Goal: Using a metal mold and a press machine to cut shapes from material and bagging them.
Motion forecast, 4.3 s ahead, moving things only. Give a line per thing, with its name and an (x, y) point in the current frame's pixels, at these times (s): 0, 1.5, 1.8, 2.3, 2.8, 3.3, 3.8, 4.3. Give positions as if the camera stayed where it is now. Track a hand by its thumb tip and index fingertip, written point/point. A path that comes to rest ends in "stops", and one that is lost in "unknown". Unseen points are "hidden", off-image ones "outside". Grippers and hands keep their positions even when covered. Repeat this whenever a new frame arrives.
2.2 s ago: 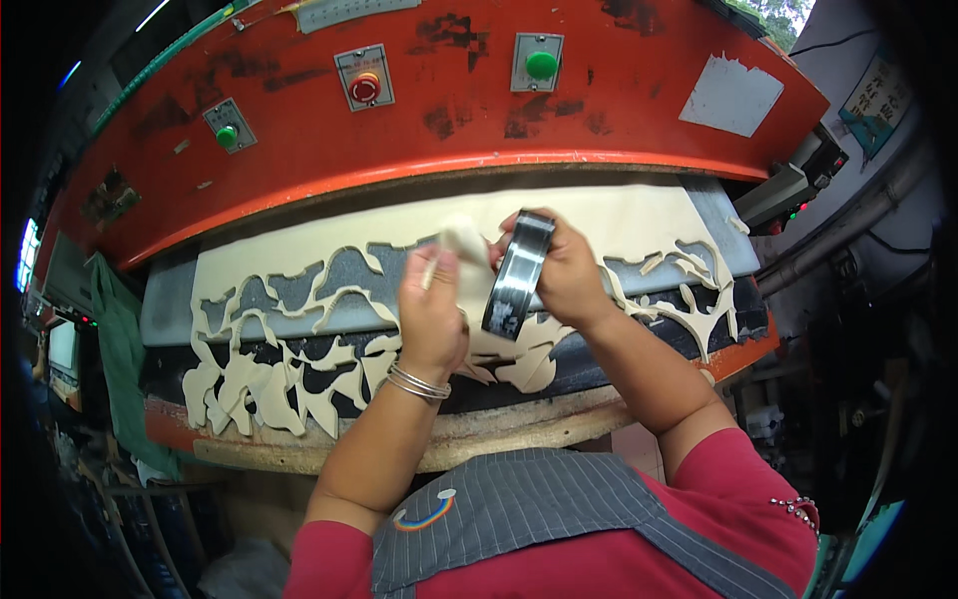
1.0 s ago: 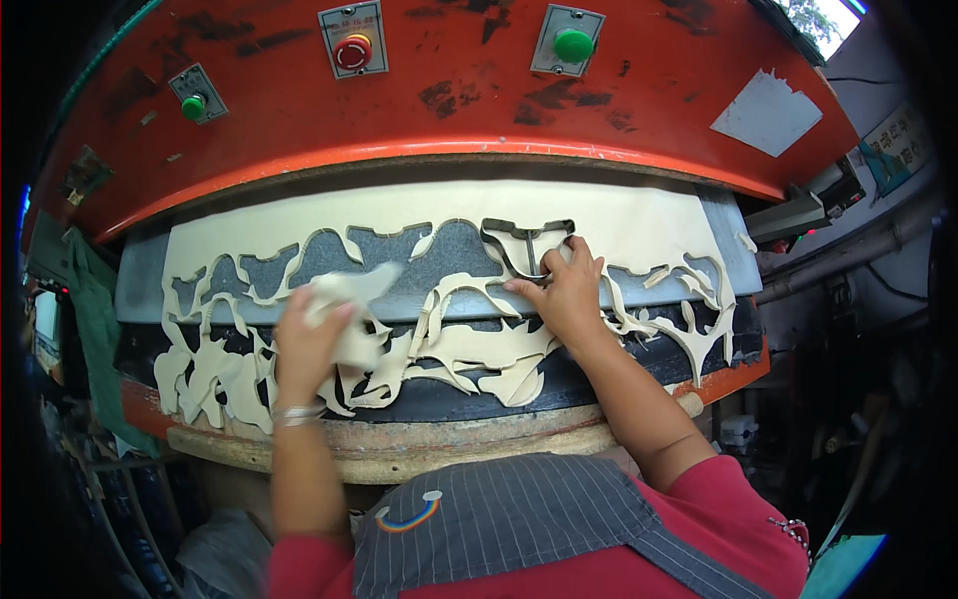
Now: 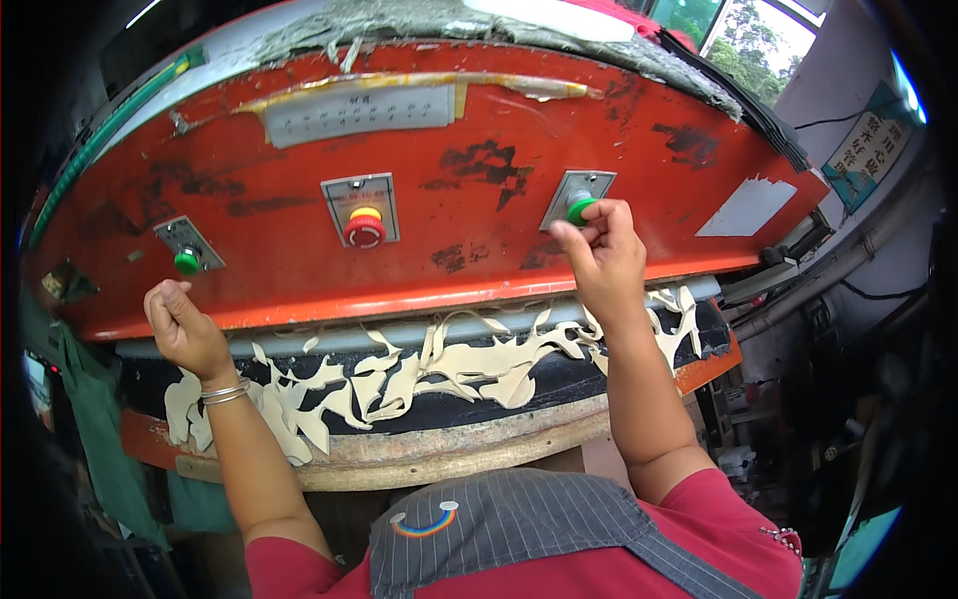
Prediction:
metal cutting die: hidden (536, 273) (548, 283) (592, 390) (597, 281) (581, 254) (578, 251) hidden
small stack of cream cut pieces: hidden hidden (534, 285) (565, 393) (440, 392) (433, 379) stops
left hand: (182, 270)/(192, 275) (520, 338)/(504, 312) (542, 354)/(507, 311) (604, 399)/(588, 371) (441, 371)/(417, 367) (561, 288)/(548, 269) (554, 280)/(545, 263) (278, 236)/(282, 231)
right hand: (553, 233)/(583, 219) (535, 298)/(521, 253) (552, 329)/(549, 267) (592, 395)/(594, 362) (596, 275)/(612, 263) (599, 265)/(601, 236) (597, 272)/(597, 242) (604, 247)/(618, 207)

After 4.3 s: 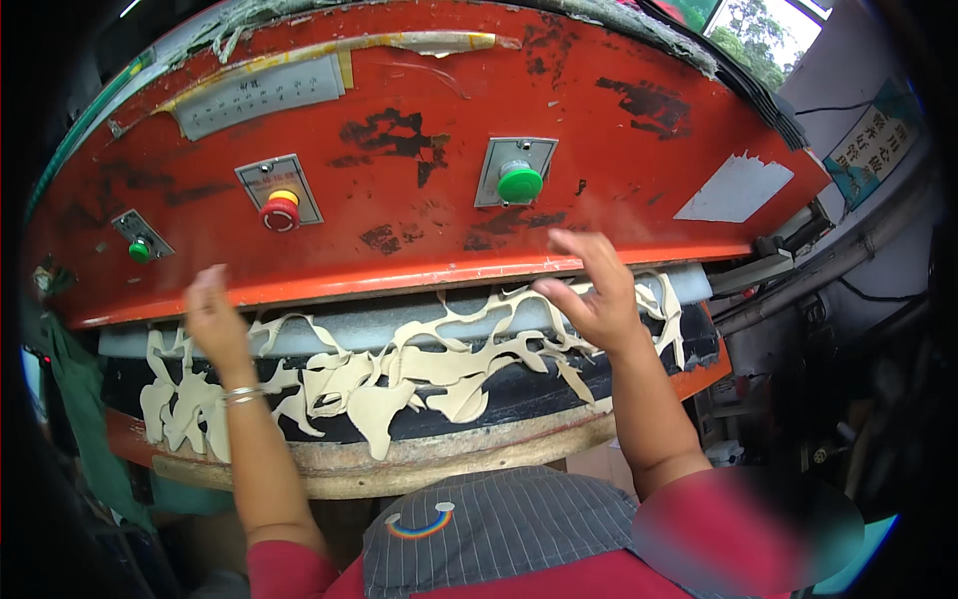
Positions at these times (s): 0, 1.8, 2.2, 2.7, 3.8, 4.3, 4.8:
metal cutting die: hidden (517, 285) (512, 366) (547, 400) (569, 262) (576, 263) (576, 269)
small stack of cream cut pieces: hidden hidden (473, 394) (498, 393) (209, 418) (164, 411) (164, 411)
left hand: (214, 277)/(220, 268) (485, 332)/(487, 316) (484, 333)/(528, 333) (562, 395)/(547, 386) (216, 403)/(203, 394) (302, 349)/(296, 343) (236, 329)/(234, 322)
right hand: (537, 282)/(554, 237) (535, 288)/(508, 273) (540, 403)/(532, 380) (537, 394)/(531, 370) (586, 294)/(588, 260) (591, 292)/(598, 266) (584, 286)/(604, 245)

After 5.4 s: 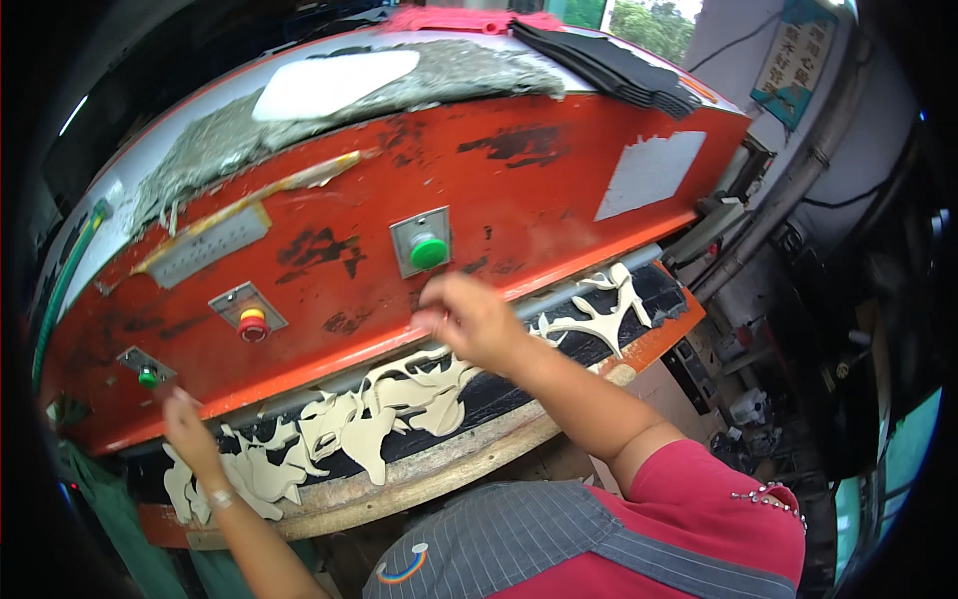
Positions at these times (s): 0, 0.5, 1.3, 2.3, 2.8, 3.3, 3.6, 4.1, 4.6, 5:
metal cutting die: hidden hidden (515, 282) (492, 484) outside outside outside outside outside outside
small stack of cream cut pieces: hidden hidden (514, 282) (394, 519) outside outside outside outside outside outside
left hand: (185, 394)/(196, 411) (427, 485)/(422, 487) (520, 318)/(511, 301) (534, 494)/(482, 446) outside outside outside outside outside outside
right hand: (420, 330)/(429, 307) (511, 457)/(506, 447) (547, 294)/(509, 263) (521, 480)/(500, 453) outside outside outside outside outside outside

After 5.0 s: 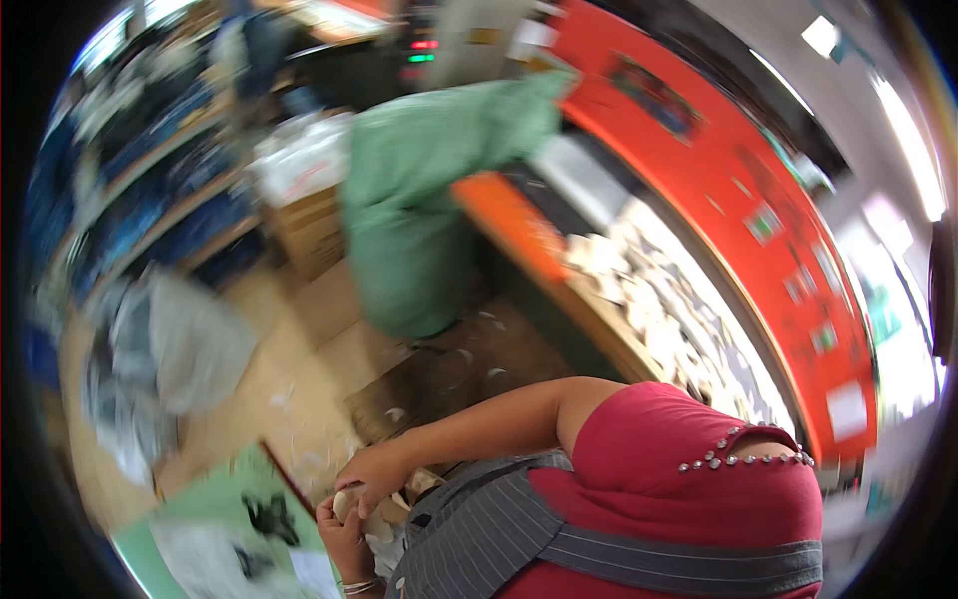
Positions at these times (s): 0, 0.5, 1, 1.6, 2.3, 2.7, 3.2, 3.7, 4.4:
bunch of cream cut pieces: (632, 293) (632, 293) (632, 293) (632, 293) (627, 282) (625, 272) (658, 227) (649, 334) (674, 326)
small stack of cream cut pieces: (716, 390) (716, 390) (716, 390) (713, 397) (710, 404) (677, 389) (725, 398) (720, 408) hidden
small stack of cream cut pieces: (599, 232) (599, 232) (603, 227) (628, 190) (645, 269) hidden hidden hidden hidden
small stack of cream cut pieces: (353, 503) (672, 320) (675, 313) (753, 365) (742, 378) (710, 371) (752, 373) (749, 381) hidden
left hand: (357, 505)/(344, 496) (591, 270)/(588, 269) (604, 221)/(589, 220) (630, 178)/(619, 173) (653, 281)/(641, 249) (636, 272)/(647, 252) (671, 237)/(680, 214) (680, 324)/(664, 299) (675, 317)/(668, 300)
right hand: (359, 513)/(347, 497) (681, 327)/(679, 327) (680, 328)/(679, 299) (759, 371)/(750, 354) (742, 402)/(761, 361) (705, 395)/(726, 368) (746, 393)/(745, 377) (740, 399)/(743, 383) (725, 349)/(720, 324)

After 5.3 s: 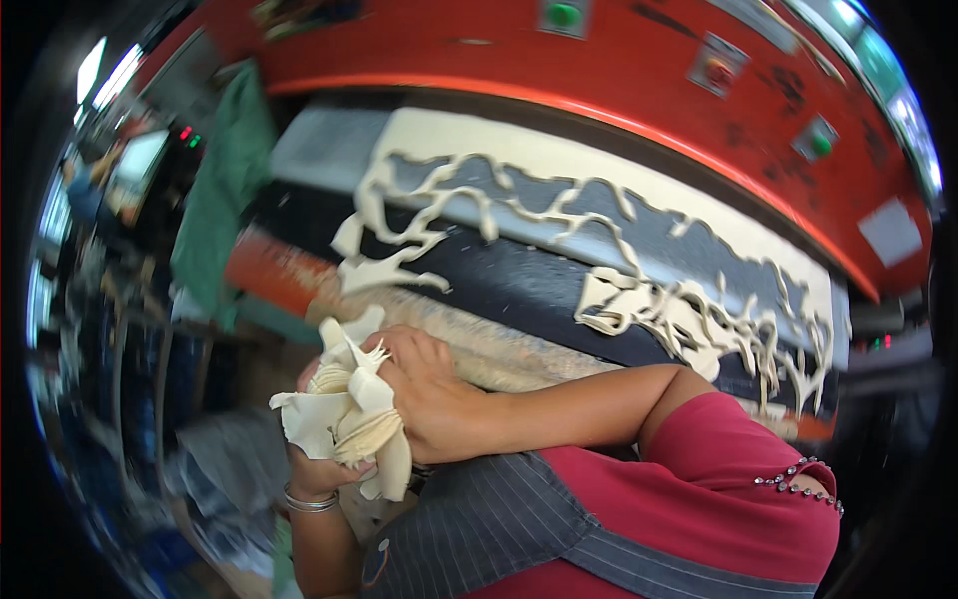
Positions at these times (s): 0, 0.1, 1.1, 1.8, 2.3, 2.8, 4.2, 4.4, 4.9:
bunch of cream cut pieces: (347, 407) (343, 488) outside outside outside outside outside outside outside
white paper slip: hidden hidden outside (401, 592) (400, 582) stops
left hand: (370, 460)/(326, 368) (366, 522)/(330, 462) outside outside outside outside outside/(617, 598) outside/(626, 596) outside
right hand: (386, 431)/(371, 356) (387, 511)/(348, 445) outside (396, 589)/(398, 586) outside outside outside outside outside

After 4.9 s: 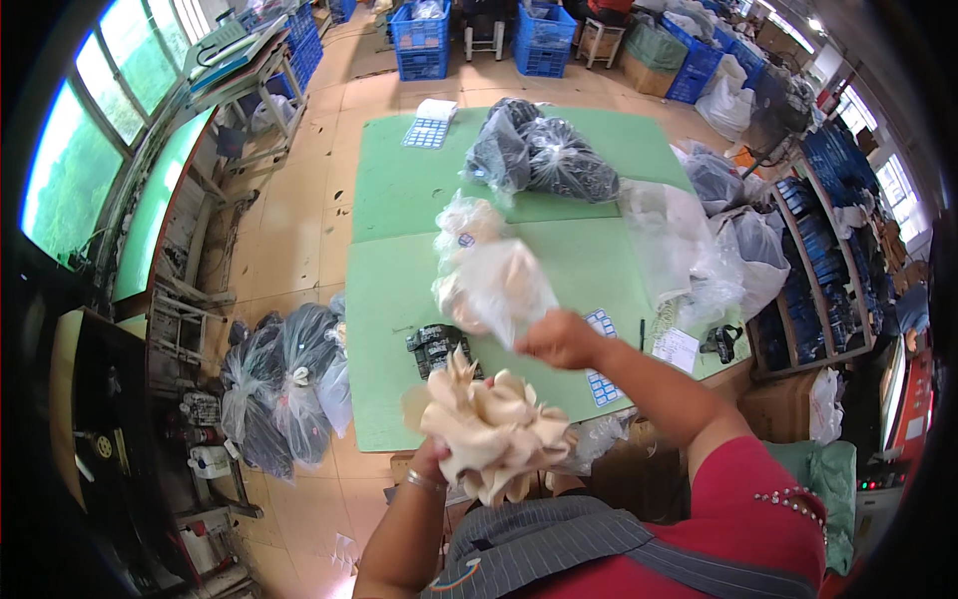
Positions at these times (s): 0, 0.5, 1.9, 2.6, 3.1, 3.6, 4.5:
bunch of cream cut pieces: (491, 427) (547, 444) (523, 466) (555, 398) (544, 381) (575, 417) hidden
clear plastic bag of cream pieces: (494, 292) (513, 339) (510, 364) (531, 374) (505, 365) (525, 404) (569, 517)
left hand: (448, 448)/(487, 381) (508, 439)/(531, 426) (500, 412)/(512, 412) (500, 384)/(528, 375) (496, 394)/(479, 354) (474, 436)/(479, 424) (599, 546)/(634, 482)
right hand: (528, 356)/(522, 353) (561, 387)/(578, 355) (559, 424)/(548, 410) (612, 393)/(604, 396) (627, 378)/(619, 383) (637, 385)/(632, 374) (602, 573)/(602, 560)

